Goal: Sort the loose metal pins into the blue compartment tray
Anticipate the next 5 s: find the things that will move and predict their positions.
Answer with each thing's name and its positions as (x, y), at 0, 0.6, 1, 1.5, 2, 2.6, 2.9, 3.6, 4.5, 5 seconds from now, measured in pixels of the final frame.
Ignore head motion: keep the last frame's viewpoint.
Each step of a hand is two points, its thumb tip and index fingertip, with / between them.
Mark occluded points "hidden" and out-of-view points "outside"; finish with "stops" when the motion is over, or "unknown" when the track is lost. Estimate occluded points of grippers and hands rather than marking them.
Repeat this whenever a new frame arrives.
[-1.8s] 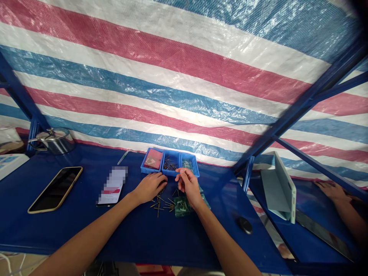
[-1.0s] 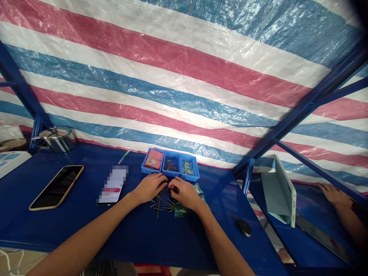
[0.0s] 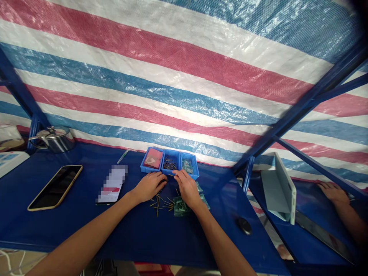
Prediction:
right hand: (177, 177)/(172, 174) (180, 175)/(174, 173) (176, 174)/(174, 174) (177, 174)/(173, 175) (174, 176)/(172, 176) (175, 175)/(173, 175) (178, 174)/(175, 173) (179, 170)/(179, 179) (174, 186)/(177, 186) (174, 180)/(173, 182)

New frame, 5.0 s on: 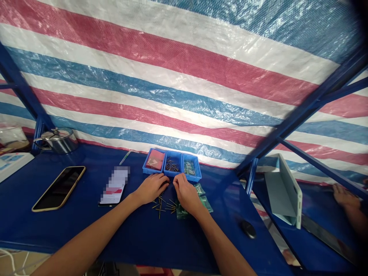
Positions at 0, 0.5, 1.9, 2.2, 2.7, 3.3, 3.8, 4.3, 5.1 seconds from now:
right hand: (176, 181)/(175, 184) (179, 175)/(176, 174) (176, 179)/(175, 179) (177, 179)/(174, 180) (176, 180)/(174, 183) (177, 180)/(174, 183) (177, 177)/(175, 180) (178, 180)/(178, 180) (179, 179)/(175, 179)

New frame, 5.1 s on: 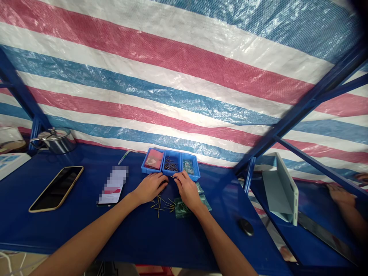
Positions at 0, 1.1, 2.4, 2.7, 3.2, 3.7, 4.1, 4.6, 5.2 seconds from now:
right hand: (177, 178)/(173, 178) (177, 173)/(176, 176) (177, 183)/(180, 180) (178, 184)/(178, 181) (175, 183)/(171, 176) (175, 180)/(173, 179) (177, 178)/(172, 174) (176, 178)/(175, 167) (176, 178)/(175, 168)

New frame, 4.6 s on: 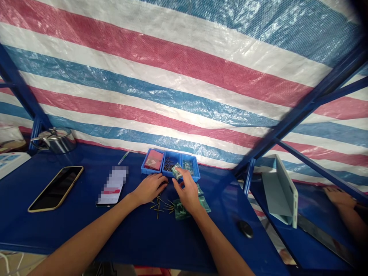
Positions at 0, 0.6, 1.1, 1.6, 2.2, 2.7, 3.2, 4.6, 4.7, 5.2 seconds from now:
small green circuit board: (177, 172) (177, 172) (180, 174) (177, 176) (176, 174) (178, 173) (184, 169) (188, 167) stops
right hand: (176, 179)/(175, 168) (176, 179)/(175, 169) (181, 174)/(180, 171) (184, 172)/(179, 169) (180, 176)/(178, 172) (180, 178)/(178, 173) (185, 175)/(180, 169) (191, 171)/(191, 166) (187, 173)/(185, 172) (168, 189)/(172, 192)

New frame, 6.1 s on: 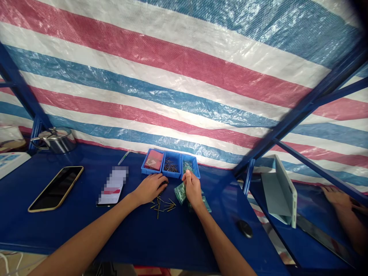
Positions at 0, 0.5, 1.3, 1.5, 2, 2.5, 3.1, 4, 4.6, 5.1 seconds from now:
small green circuit board: (181, 192) (190, 189) (172, 178) (175, 176) (177, 173) (178, 172) (178, 171) (174, 174) (173, 173) (177, 174)
right hand: (188, 170)/(183, 181) (185, 169)/(179, 181) (173, 181)/(174, 170) (174, 178)/(175, 174) (176, 175)/(177, 178) (180, 172)/(180, 184) (180, 173)/(181, 176) (180, 174)/(176, 175) (182, 173)/(176, 171) (178, 175)/(180, 167)

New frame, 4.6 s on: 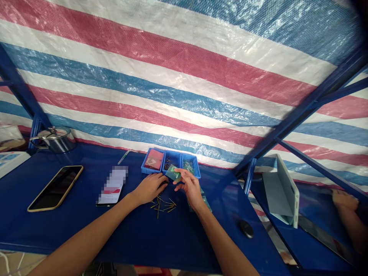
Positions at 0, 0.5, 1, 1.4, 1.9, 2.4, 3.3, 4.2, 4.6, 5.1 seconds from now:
right hand: (182, 173)/(176, 171) (178, 175)/(180, 166) (180, 174)/(182, 172) (181, 173)/(183, 173) (181, 173)/(181, 172) (180, 173)/(181, 170) (179, 174)/(181, 175) stops

